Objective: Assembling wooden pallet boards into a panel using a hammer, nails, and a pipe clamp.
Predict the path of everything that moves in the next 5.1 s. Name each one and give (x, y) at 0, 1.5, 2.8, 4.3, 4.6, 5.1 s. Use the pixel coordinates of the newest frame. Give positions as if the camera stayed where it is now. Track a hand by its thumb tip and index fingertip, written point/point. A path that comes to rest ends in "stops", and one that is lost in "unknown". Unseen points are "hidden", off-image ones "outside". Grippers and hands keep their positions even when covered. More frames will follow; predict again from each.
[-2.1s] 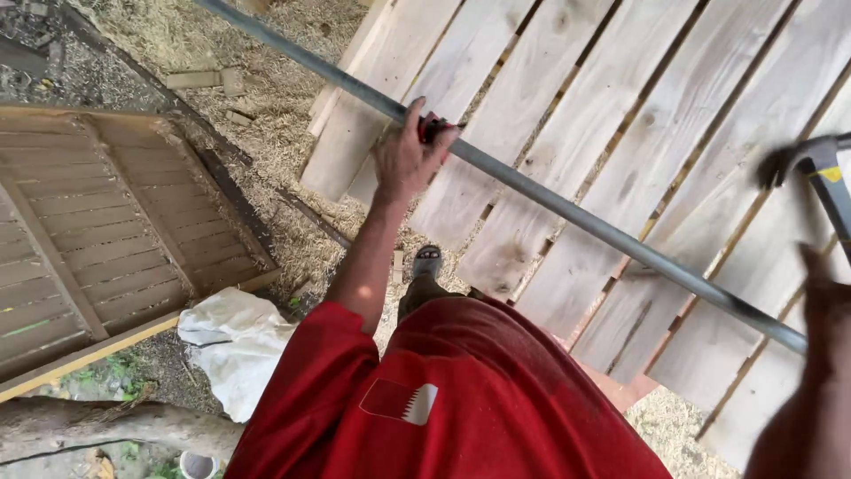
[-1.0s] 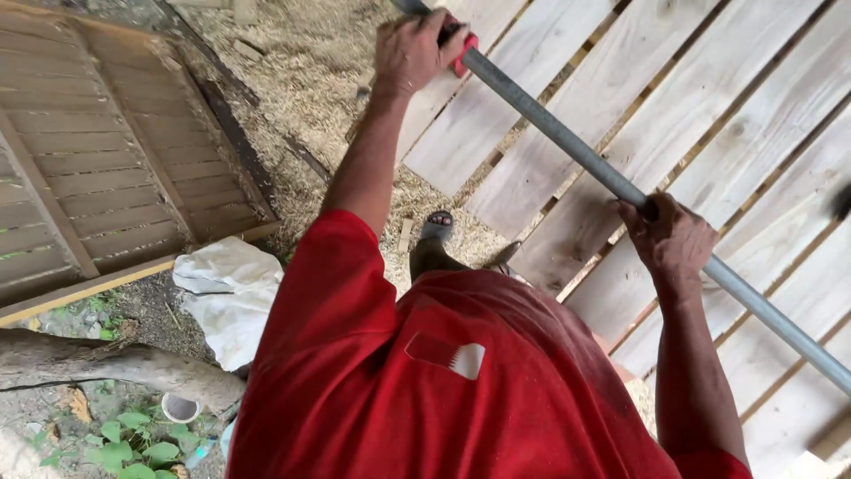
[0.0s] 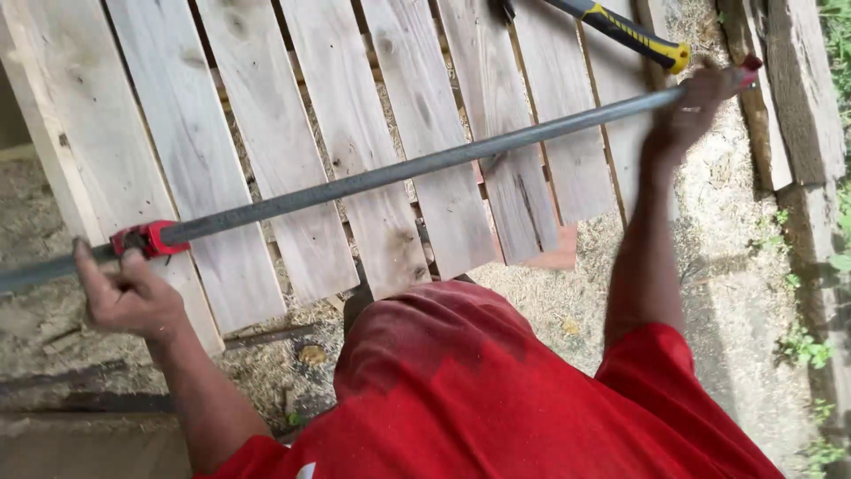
pipe clamp with red jaws: (339, 189) (348, 197) (467, 157) (445, 172) (470, 169) (460, 168)
left hand: (114, 248)/(82, 235) (458, 186)/(415, 174) (695, 112)/(691, 77) (691, 111)/(681, 90) stops
right hand: (691, 86)/(691, 62) (735, 123)/(697, 137) (769, 76)/(692, 118) (816, 21)/(728, 45) (847, 71)/(755, 106) outside/(787, 75)

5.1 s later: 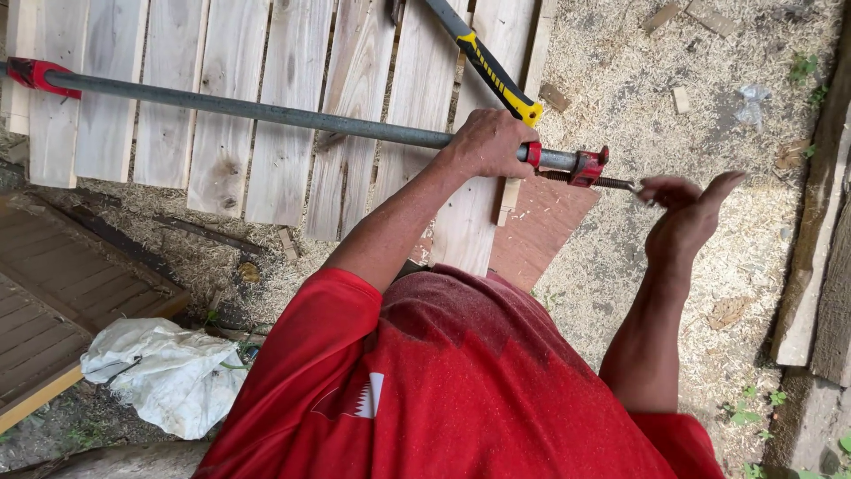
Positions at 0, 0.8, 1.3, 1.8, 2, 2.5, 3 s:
left hand: (524, 172)/(529, 149) (524, 167)/(523, 152) (531, 174)/(518, 156) (525, 171)/(530, 146) (526, 174)/(531, 146) (547, 187)/(539, 148) (545, 178)/(533, 149)
right hand: (745, 185)/(655, 183) (650, 208)/(590, 219) (628, 157)/(616, 153) (622, 161)/(613, 156) (616, 164)/(607, 159) (632, 206)/(600, 226) (626, 122)/(635, 136)

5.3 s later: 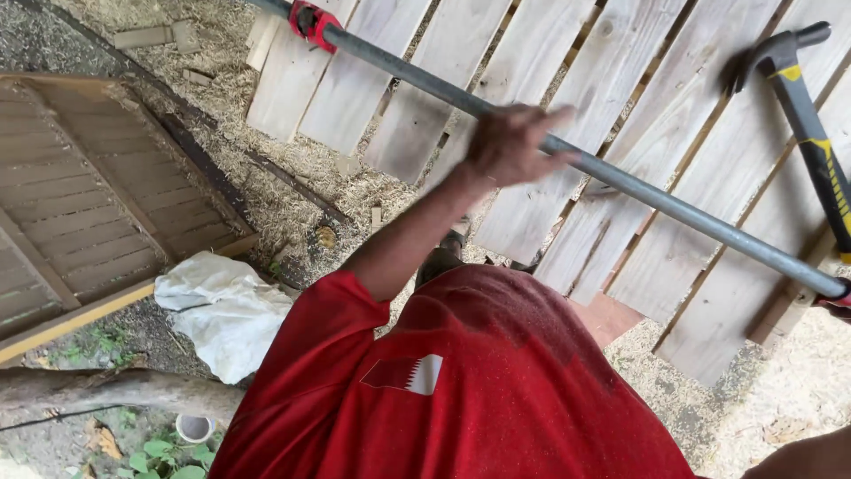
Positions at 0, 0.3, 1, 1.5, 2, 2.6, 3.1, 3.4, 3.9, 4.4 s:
pipe clamp with red jaws: (479, 108) (470, 120) (529, 133) (509, 118) (509, 115) (515, 124) (455, 96) stops
yellow and black claw hammer: (814, 144) (814, 144) (814, 144) (814, 144) (814, 144) (814, 144) (720, 161) (671, 171) (599, 184) (500, 177)
left hand: (574, 155)/(564, 100) (680, 265)/(654, 220) (687, 243)/(657, 209) (684, 233)/(656, 204) (681, 239)/(651, 207) (695, 246)/(666, 211) (421, 233)/(419, 225) (260, 145)/(264, 144) (336, 53)/(334, 42) (290, 80)/(286, 59)

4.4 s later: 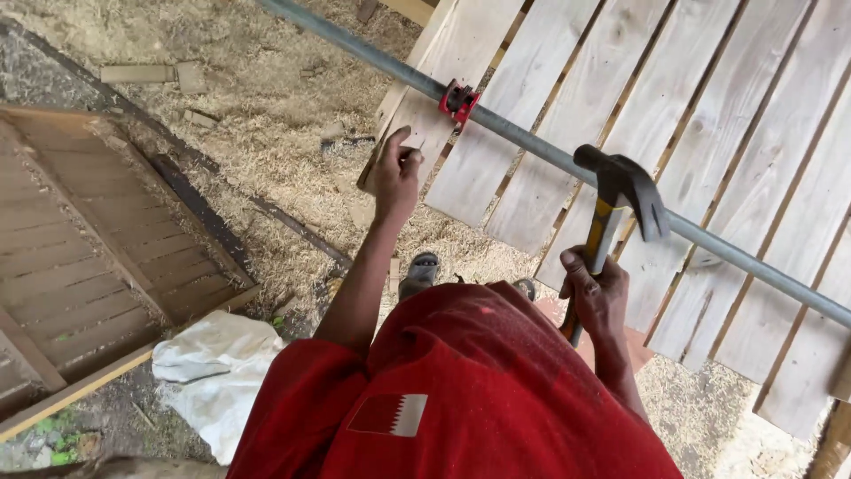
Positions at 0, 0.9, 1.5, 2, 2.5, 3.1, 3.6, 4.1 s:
yellow and black claw hammer: (597, 246) (568, 241) (564, 226) (553, 198) (538, 202) (543, 204) (664, 184) (662, 144)
single metal nail: (410, 150) (467, 169) (477, 152) (478, 159) hidden hidden hidden hidden
left hand: (414, 151)/(408, 130) (465, 164)/(469, 157) (483, 157)/(477, 153) (480, 162)/(476, 153) (428, 247)/(425, 249) (424, 233)/(422, 235) (388, 290)/(383, 298) (397, 362)/(398, 372)
right hand: (567, 251)/(567, 256) (542, 256)/(549, 254) (549, 242)/(548, 234) (536, 217)/(546, 224) (524, 219)/(539, 230) (528, 222)/(537, 226) (649, 192)/(668, 192) (657, 145)/(672, 143)

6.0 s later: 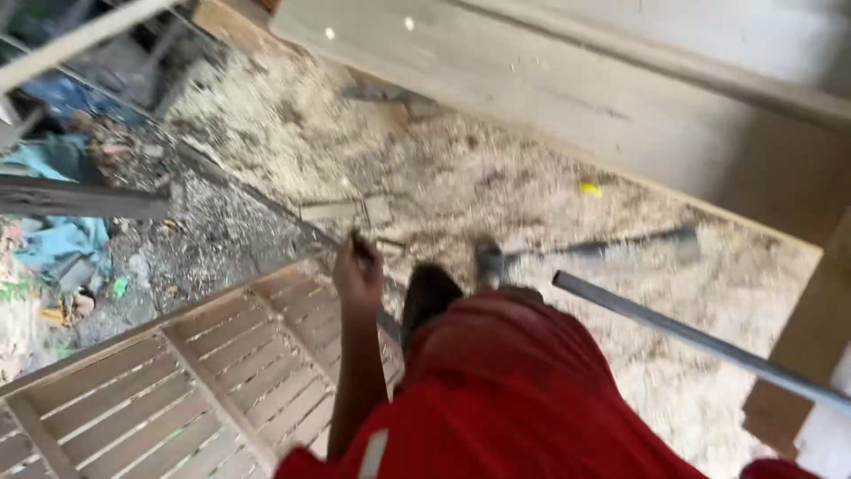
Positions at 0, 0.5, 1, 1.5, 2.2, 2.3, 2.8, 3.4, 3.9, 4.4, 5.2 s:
yellow and black claw hammer: hidden outside (665, 80) (648, 22) stops
left hand: (344, 264)/(349, 256) outside outside outside outside outside outside outside outside outside outside

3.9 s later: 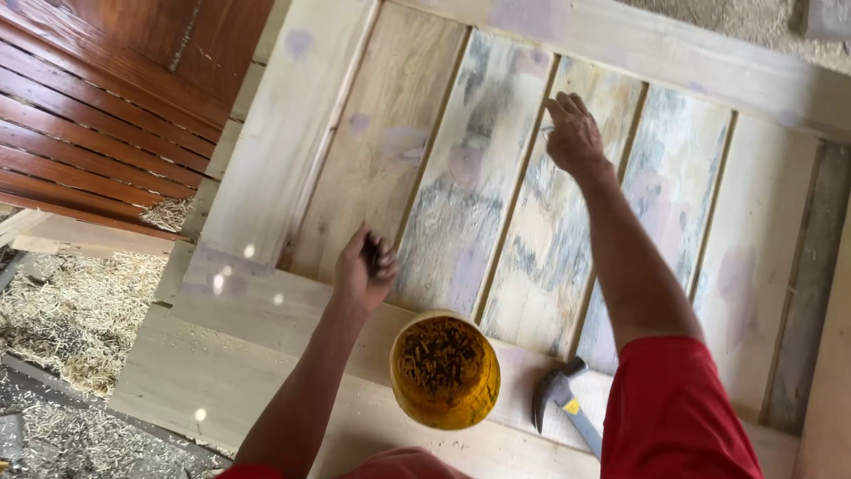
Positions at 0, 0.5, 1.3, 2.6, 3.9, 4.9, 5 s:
yellow and black claw hammer: (588, 431) (588, 431) (588, 431) (588, 431) outside outside outside
bunch of loose nails: (555, 122) (553, 136) (381, 255) (310, 392) outside outside outside
left hand: (364, 225)/(371, 244) (316, 270)/(325, 284) (366, 229)/(383, 234) (286, 351)/(299, 378) (207, 449)/outside outside outside
right hand: (566, 126)/(546, 101) (551, 144)/(558, 135) (552, 162)/(559, 164) (549, 168)/(555, 168) (541, 456)/(541, 464) outside outside

